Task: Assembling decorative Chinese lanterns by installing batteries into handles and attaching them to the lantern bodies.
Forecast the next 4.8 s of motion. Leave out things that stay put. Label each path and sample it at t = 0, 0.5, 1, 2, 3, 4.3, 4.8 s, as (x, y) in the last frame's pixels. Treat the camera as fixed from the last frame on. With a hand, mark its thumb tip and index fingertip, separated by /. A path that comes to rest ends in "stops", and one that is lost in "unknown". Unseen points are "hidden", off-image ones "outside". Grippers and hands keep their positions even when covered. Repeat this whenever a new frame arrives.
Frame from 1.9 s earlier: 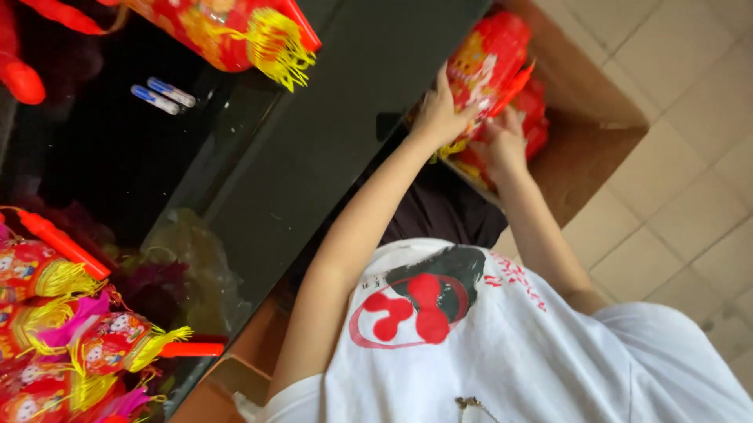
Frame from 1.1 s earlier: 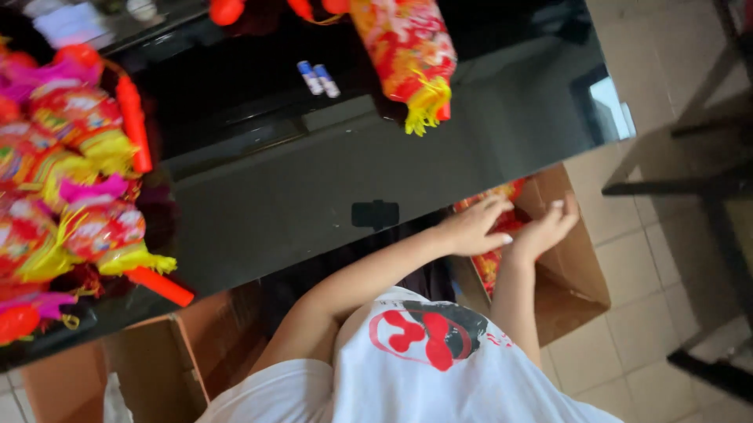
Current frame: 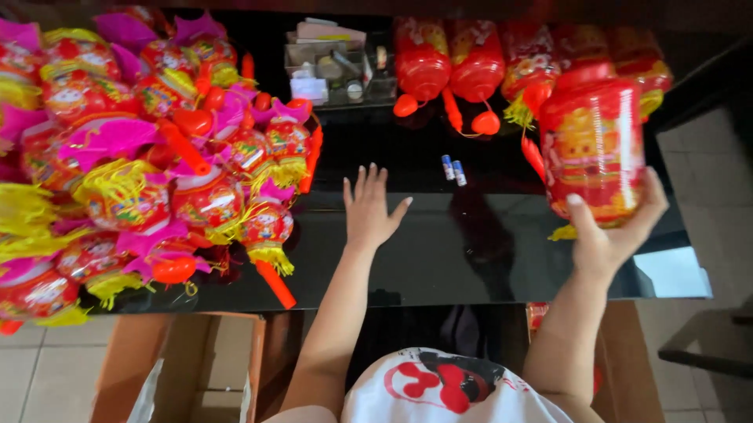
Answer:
red cylindrical lantern with yellow tassel: (592, 147) (557, 153) (414, 140) (398, 138) (365, 135) (372, 144) (370, 146)
red plastic lantern handle tube: (533, 156) (410, 171) (370, 163) (366, 173) hidden hidden hidden
left hand: (409, 198)/(384, 170) (446, 208)/(368, 123) (405, 182)/(397, 160) (399, 161)/(385, 151) (332, 154)/(357, 145) (346, 167)/(364, 154) (337, 164)/(358, 154)
right hand: (586, 194)/(646, 175) (563, 190)/(561, 131) (457, 171)/(429, 151) (403, 205)/(406, 192) (418, 208)/(421, 206) (426, 227)/(396, 234) (447, 245)/(414, 242)

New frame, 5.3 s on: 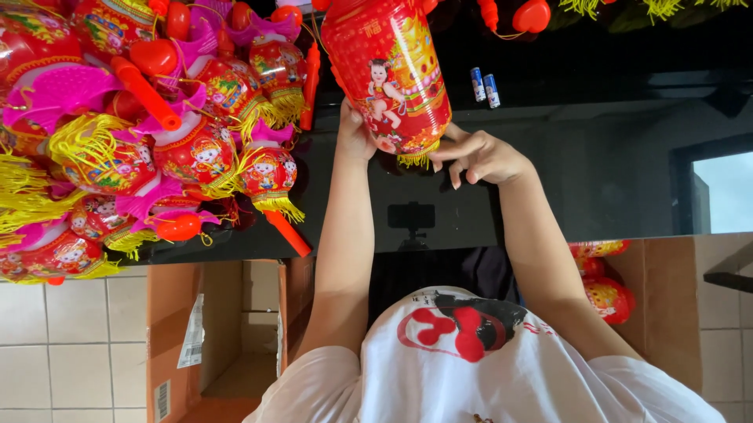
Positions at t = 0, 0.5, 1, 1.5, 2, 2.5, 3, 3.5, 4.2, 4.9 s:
red cylindrical lantern with yellow tassel: (386, 73) (384, 70) (380, 68) (360, 56) (368, 51) (360, 49) (396, 60) (391, 58) (450, 90) (448, 99)
red plastic lantern handle tube: hidden hidden hidden (345, 108) (349, 101) (341, 99) (361, 99) (373, 103) (388, 108) (381, 119)
left hand: (355, 110)/(375, 81) (353, 102)/(373, 78) (350, 99)/(368, 72) (340, 97)/(346, 62) (369, 89)/(350, 64) (353, 86)/(342, 63) (375, 94)/(374, 76) (385, 106)/(392, 84) (375, 75)/(397, 101) (378, 91)/(395, 108)
right hand: (474, 186)/(435, 157) (485, 173)/(436, 144) (452, 183)/(394, 152) (442, 170)/(419, 188) (404, 158)/(394, 116) (412, 151)/(396, 136) (435, 141)/(464, 78) (425, 150)/(423, 128) (472, 127)/(460, 83) (456, 142)/(467, 74)

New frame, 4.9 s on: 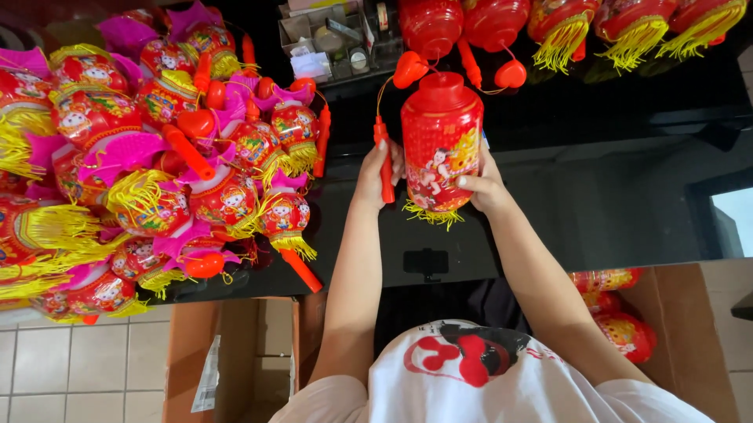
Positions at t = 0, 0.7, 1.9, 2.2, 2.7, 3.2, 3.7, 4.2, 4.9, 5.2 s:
red cylindrical lantern with yellow tassel: (441, 146) (459, 152) (438, 149) (428, 147) (423, 144) (416, 143) (426, 127) (420, 126) (423, 117) (425, 118)
red plastic lantern handle tube: (385, 165) (365, 178) (376, 179) (367, 160) (369, 151) (368, 150) (382, 160) (378, 154) (388, 160) (388, 160)
left hand: (381, 142)/(397, 155) (377, 178)/(372, 169) (412, 195)/(387, 177) (379, 155)/(384, 159) (397, 152)/(384, 151) (387, 155)/(389, 135) (395, 155)/(389, 142) (402, 155)/(389, 148) (426, 172)/(395, 146) (420, 166)/(397, 149)
right hand: (451, 181)/(457, 124) (445, 157)/(504, 132) (428, 184)/(473, 143) (435, 198)/(487, 123) (452, 177)/(456, 126) (466, 157)/(444, 147) (471, 162)/(456, 130) (468, 154)/(454, 130) (446, 170)/(456, 126) (444, 172)/(454, 127)

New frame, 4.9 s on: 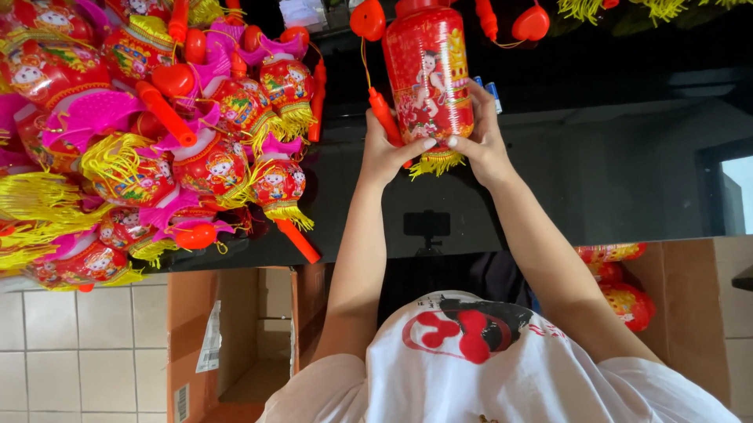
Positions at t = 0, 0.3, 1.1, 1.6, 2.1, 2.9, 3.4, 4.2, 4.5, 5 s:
red cylindrical lantern with yellow tassel: (428, 74) (430, 76) (428, 108) (444, 147) (450, 145) (446, 149) (445, 154) (448, 155) (442, 145) (439, 91)
red plastic lantern handle tube: (388, 125) (389, 124) hidden hidden hidden hidden hidden hidden hidden (395, 102)
left hand: (430, 139)/(397, 108) (424, 132)/(399, 111) (430, 174)/(414, 113) (405, 181)/(447, 139) (420, 188)/(447, 136) (421, 186)/(445, 133) (416, 188)/(448, 144) (415, 186)/(446, 144) (399, 163)/(438, 137) (413, 126)/(413, 81)
right hand: (453, 136)/(465, 85) (450, 139)/(464, 86) (467, 166)/(483, 78) (455, 139)/(452, 66) (470, 142)/(458, 68) (477, 130)/(465, 71) (466, 144)/(456, 78) (469, 139)/(462, 76) (476, 113)/(468, 60) (445, 145)/(486, 62)

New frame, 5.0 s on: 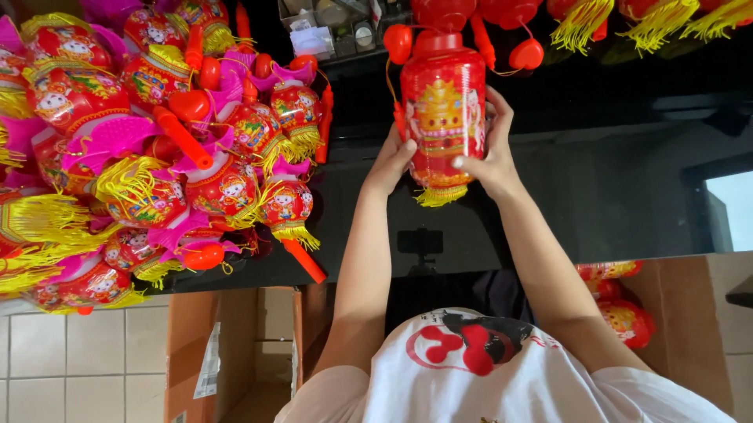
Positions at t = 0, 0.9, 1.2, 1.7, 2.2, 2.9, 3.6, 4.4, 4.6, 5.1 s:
red cylindrical lantern with yellow tassel: (444, 115) (424, 111) (426, 115) (409, 112) (409, 114) (410, 115) (401, 146) (374, 139) stops
red plastic lantern handle tube: (401, 125) (430, 156) (460, 139) (498, 130) (494, 128) (493, 132) (473, 149) (469, 138) (468, 144) (460, 145)
left hand: (419, 147)/(417, 105) (437, 146)/(429, 123) (442, 120)/(408, 87) (369, 129)/(399, 118) (365, 132)/(400, 118) (370, 140)/(403, 120) (418, 150)/(377, 123) (457, 126)/(445, 111) (446, 124)/(454, 102) (441, 130)/(448, 114)
right hand: (451, 165)/(487, 89) (471, 159)/(442, 139) (462, 147)/(455, 138) (508, 123)/(485, 134) (506, 122)/(476, 124) (504, 129)/(477, 136) (477, 148)/(444, 145) (472, 136)/(459, 122) (471, 142)/(457, 127) (482, 164)/(470, 171)

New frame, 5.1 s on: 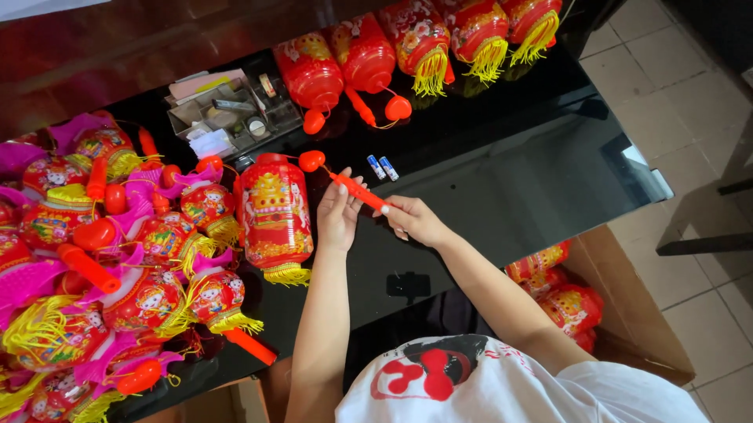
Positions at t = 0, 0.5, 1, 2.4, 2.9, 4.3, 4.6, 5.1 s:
left hand: (343, 187)/(347, 172) (340, 191)/(344, 178) (336, 188)/(339, 179) (333, 183)/(340, 182) (329, 182)/(339, 182) (332, 187)/(343, 187) stops
right hand: (384, 207)/(377, 215) (385, 208)/(388, 222) (391, 198)/(393, 218) (364, 227)/(371, 205) (373, 211)/(367, 208) (403, 169)/(405, 166) (382, 169)/(379, 160) (369, 176)/(361, 154)

